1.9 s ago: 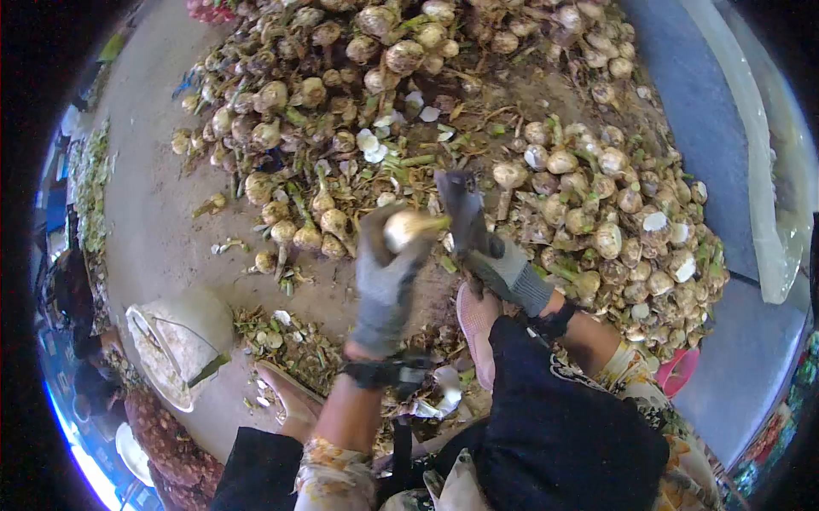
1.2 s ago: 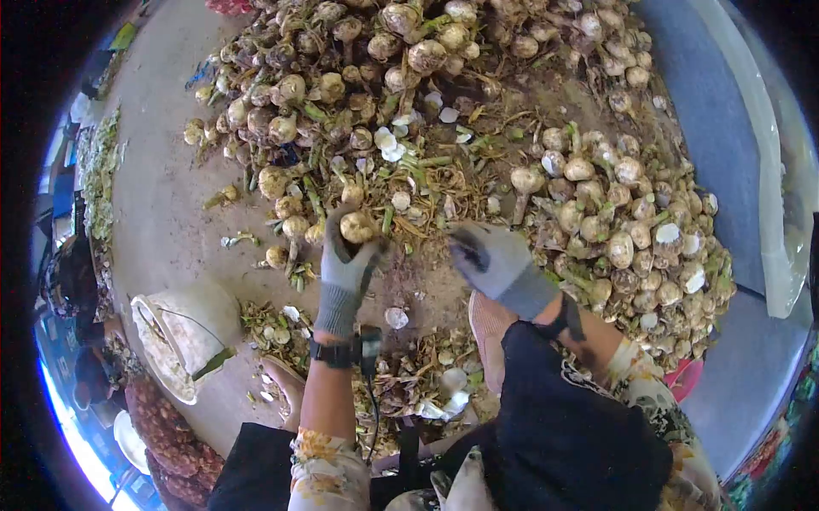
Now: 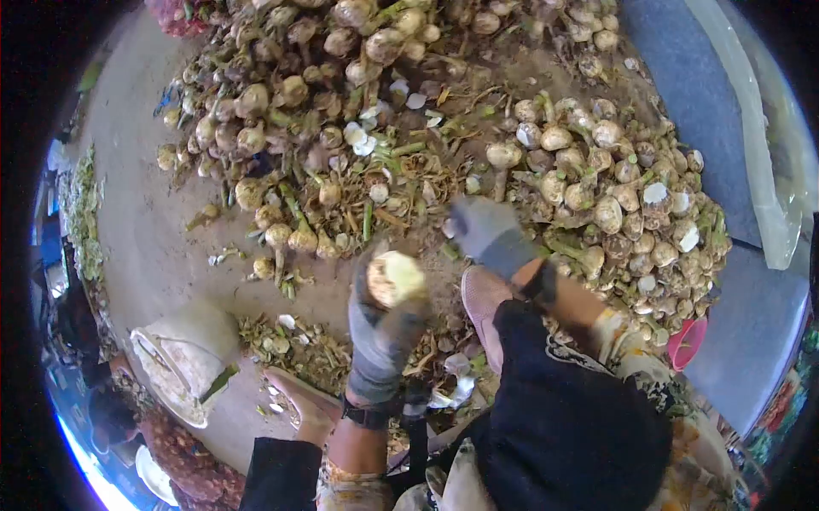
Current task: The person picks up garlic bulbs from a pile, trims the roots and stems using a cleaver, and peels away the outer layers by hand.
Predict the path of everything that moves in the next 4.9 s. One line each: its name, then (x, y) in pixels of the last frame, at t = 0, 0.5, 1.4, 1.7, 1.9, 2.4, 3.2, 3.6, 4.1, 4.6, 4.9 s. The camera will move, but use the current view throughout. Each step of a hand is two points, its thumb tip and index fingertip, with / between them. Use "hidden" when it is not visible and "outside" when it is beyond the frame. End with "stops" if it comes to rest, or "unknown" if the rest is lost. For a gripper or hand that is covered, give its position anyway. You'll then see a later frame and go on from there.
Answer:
steel cleaver: (453, 215) (432, 186) (449, 182) (356, 284) (304, 338) (383, 210) (441, 196) (359, 230) (364, 259) (410, 180) (432, 190)
garlic bulb: (394, 278) (360, 240) hidden hidden hidden hidden hidden hidden hidden hidden hidden
garlic bulb: (329, 193) (329, 193) (309, 204) (284, 335) (284, 326) (300, 285) hidden hidden hidden hidden hidden
garlic bulb: (326, 247) (326, 247) (326, 247) (326, 247) (326, 247) (326, 247) (333, 240) (337, 235) (360, 241) (331, 245) (635, 174)
left hand: (409, 286)/(386, 247) (382, 249)/(345, 221) (327, 204)/(308, 190) (312, 338)/(290, 299) (323, 336)/(285, 296) (324, 287)/(313, 259) (321, 267)/(322, 236) (343, 253)/(329, 219) (370, 270)/(349, 240) (335, 250)/(318, 228) (505, 223)/(486, 153)
right hand: (447, 230)/(453, 206) (438, 234)/(444, 212) (456, 233)/(461, 205) (360, 307)/(354, 273) (357, 325)/(336, 302) (393, 226)/(392, 204) (452, 231)/(455, 223) (389, 250)/(384, 219) (399, 255)/(384, 230) (414, 235)/(417, 214) (449, 223)/(443, 220)

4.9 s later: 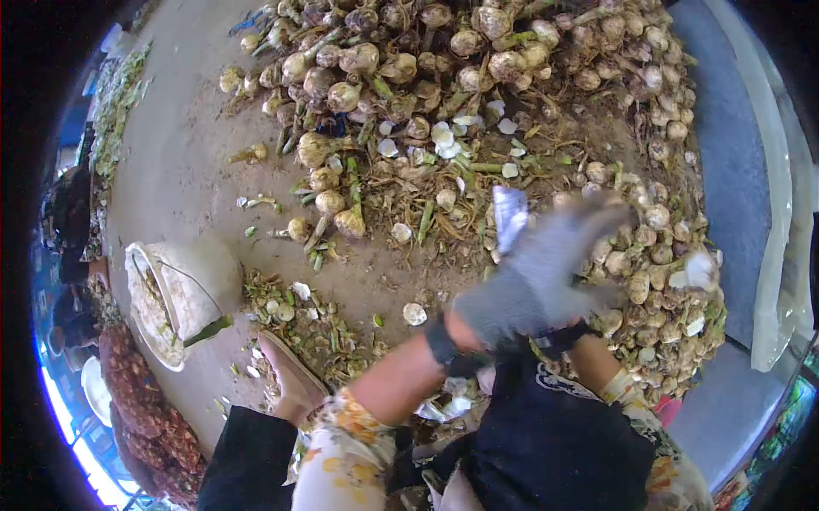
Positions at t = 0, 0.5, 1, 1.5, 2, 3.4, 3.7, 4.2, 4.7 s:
steel cleaver: (509, 217) (495, 211) (415, 266) (495, 232) (447, 247) (479, 212) (453, 254) (478, 213) (403, 254)
garlic bulb: (349, 224) (392, 205) (426, 235) (441, 271) (533, 210) hidden hidden hidden hidden
garlic bulb: (329, 203) (329, 203) (329, 203) (329, 203) (329, 203) (412, 245) (610, 237) hidden hidden
garlic bulb: (324, 179) (324, 179) (324, 179) (324, 179) (324, 179) (324, 179) (324, 179) (365, 186) (408, 225)
left hand: (599, 274)/(606, 215) (410, 216)/(399, 192) (431, 282)/(407, 234) (461, 280)/(438, 239) (558, 233)/(522, 175) (416, 265)/(397, 219) (597, 258)/(569, 184) (374, 194)/(350, 171) (420, 255)/(400, 219)
right hand: (517, 252)/(508, 247) (495, 252)/(498, 238) (472, 275)/(461, 242) (490, 249)/(500, 230) (466, 262)/(467, 242) (487, 248)/(495, 227) (480, 223)/(496, 214) (483, 256)/(487, 237) (453, 267)/(445, 229)

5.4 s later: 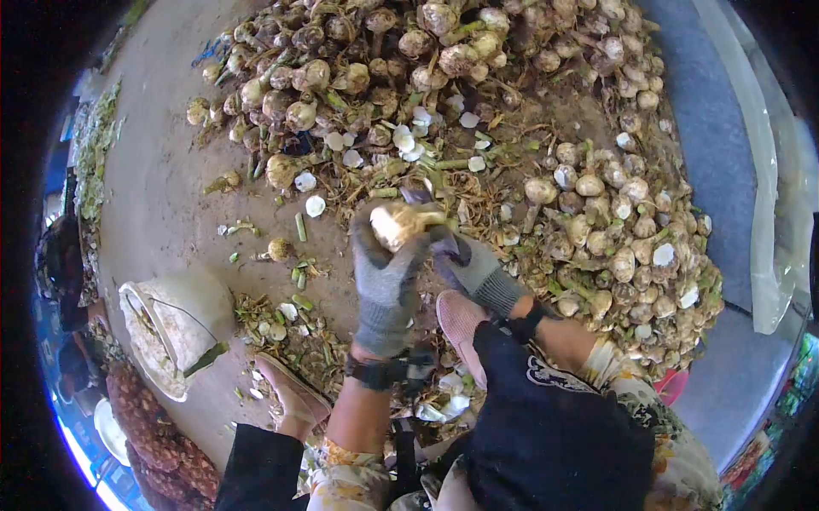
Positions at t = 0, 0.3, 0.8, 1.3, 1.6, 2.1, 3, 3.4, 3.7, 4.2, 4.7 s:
steel cleaver: (422, 204) (497, 187) (391, 217) (369, 270) (401, 270) (451, 193) (488, 207) (521, 206) (443, 203) (381, 251) (487, 188)
small garlic bulb: (279, 249) (279, 249) (300, 224) (361, 245) (384, 260) (377, 236) hidden hidden hidden hidden hidden
large garlic bulb: (282, 170) (282, 170) (282, 170) (282, 170) (282, 170) (282, 170) (282, 170) (279, 161) (337, 195) (390, 226) (393, 226)
left hand: (426, 235)/(391, 205) (509, 206)/(472, 141) (304, 248)/(300, 233) (374, 271)/(358, 233) (387, 281)/(385, 255) (388, 248)/(365, 218) (283, 324)/(265, 307) (296, 153)/(276, 151) (347, 222)/(323, 184) (416, 257)/(378, 215) (412, 249)/(373, 204)
right hand: (443, 255)/(446, 241) (493, 234)/(491, 221) (404, 249)/(405, 223) (423, 272)/(406, 240) (438, 266)/(427, 238) (455, 244)/(458, 231) (476, 247)/(475, 247) (505, 239)/(504, 238) (452, 228)/(452, 208) (440, 262)/(427, 222) (497, 221)/(503, 202)

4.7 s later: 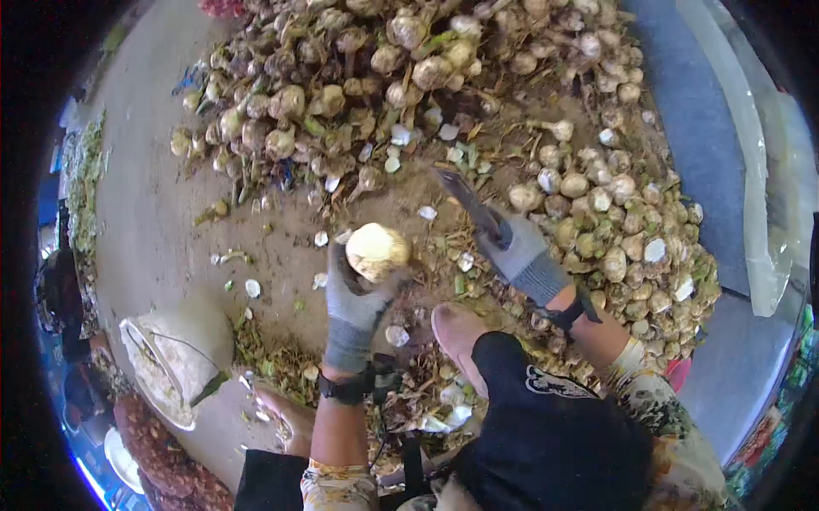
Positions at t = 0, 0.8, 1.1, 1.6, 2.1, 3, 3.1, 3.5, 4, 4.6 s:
steel cleaver: (468, 203) (482, 218) (389, 243) (478, 208) (466, 232) (422, 259) (381, 271) (383, 295) (466, 200) (503, 218)
garlic bulb: (370, 179) (375, 175) (390, 216) (415, 224) hidden hidden hidden hidden hidden hidden
garlic bulb: (287, 102) (287, 102) (287, 102) (287, 102) (268, 103) (356, 257) (363, 255) (379, 272) (371, 264) hidden
large garlic bulb: (329, 101) (329, 101) (329, 101) (329, 101) (329, 101) (329, 101) (329, 101) (329, 101) (329, 101) (369, 125)
left hand: (397, 272)/(356, 230) (391, 193)/(365, 164) (416, 244)/(385, 200) (441, 241)/(411, 200) (306, 113)/(277, 88) (373, 267)/(347, 237) (389, 280)/(356, 246) (411, 304)/(374, 256) (394, 281)/(356, 247) (373, 152)/(359, 114)
right hand: (481, 235)/(486, 215) (484, 252)/(489, 239) (438, 249)/(430, 216) (482, 237)/(487, 223) (472, 262)/(475, 249) (428, 278)/(416, 247) (431, 277)/(417, 245) (440, 303)/(419, 263) (478, 237)/(485, 216) (508, 254)/(508, 251)

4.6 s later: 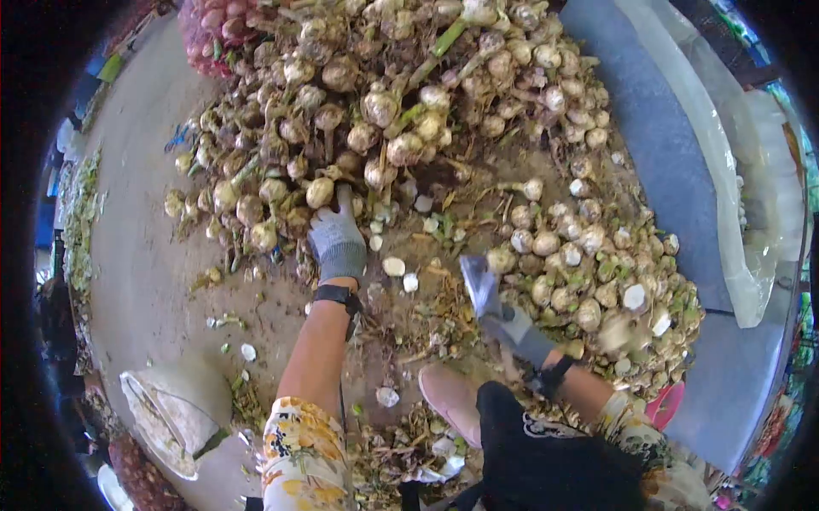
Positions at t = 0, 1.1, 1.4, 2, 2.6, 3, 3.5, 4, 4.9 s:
steel cleaver: (479, 284) (457, 293) (430, 273) (474, 291) (376, 330) (464, 293) (462, 301) (443, 271) (449, 259)
large garlic bulb: (349, 203) (397, 385) (368, 310) (600, 292) stops
garlic bulb: (379, 172) (379, 172) (379, 172) (381, 196) (378, 312) (390, 363) (608, 302) hidden hidden
garlic bulb: (320, 192) (320, 192) (320, 192) (320, 192) (320, 192) (320, 192) (320, 192) (364, 263) (381, 301)
left hand: (354, 228)/(339, 192) (380, 370)/(375, 338) (408, 332)/(364, 294) (386, 208)/(362, 187) (407, 331)/(372, 292) (409, 373)/(386, 333) (443, 257)/(417, 194) (383, 275)/(369, 246) (415, 316)/(384, 278)
right hand: (484, 318)/(486, 314) (453, 308)/(454, 286) (440, 324)/(438, 308) (479, 327)/(480, 318) (428, 332)/(419, 303) (456, 307)/(460, 291) (459, 329)/(458, 320) (447, 310)/(452, 285) (447, 313)/(449, 303)

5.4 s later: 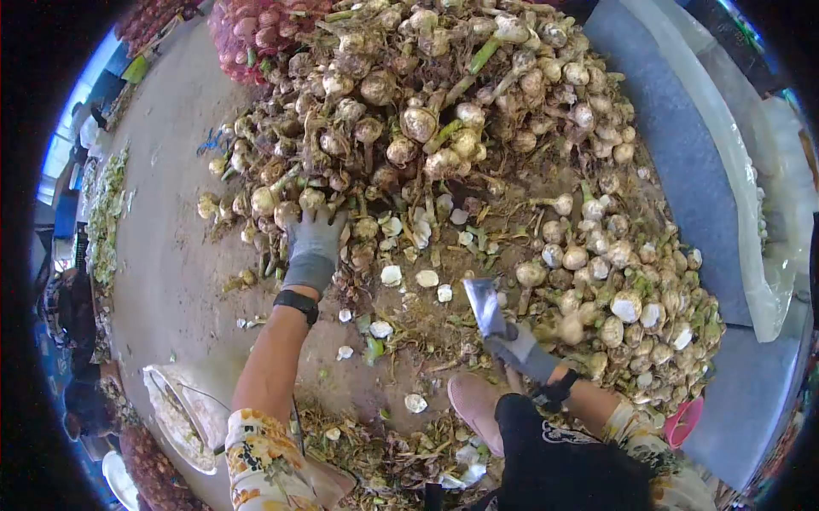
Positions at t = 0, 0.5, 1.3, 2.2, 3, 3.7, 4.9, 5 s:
steel cleaver: (484, 305) (404, 340) (470, 274) (436, 318) (465, 298) (488, 318) (459, 289) (470, 279)
garlic bulb: (314, 202) (397, 318) (400, 335) hidden hidden hidden hidden hidden
garlic bulb: (287, 215) (287, 215) (287, 215) (314, 330) (392, 358) hidden hidden hidden
garlic bulb: hidden (367, 234) (367, 234) (367, 234) (367, 234) hidden (390, 326) (380, 330)
left hand: (339, 244)/(340, 212) (405, 350)/(382, 312) (421, 354)/(385, 315) (327, 334)/(308, 318) (405, 366)/(382, 336) (368, 236)/(370, 215) (408, 345)/(378, 311) (401, 337)/(378, 309)
right hand: (490, 340)/(490, 332) (440, 349)/(438, 322) (481, 311)/(484, 287) (445, 350)/(448, 331) (476, 323)/(479, 301) (496, 347)/(498, 341) (472, 321)/(479, 303) (472, 327)/(473, 306)

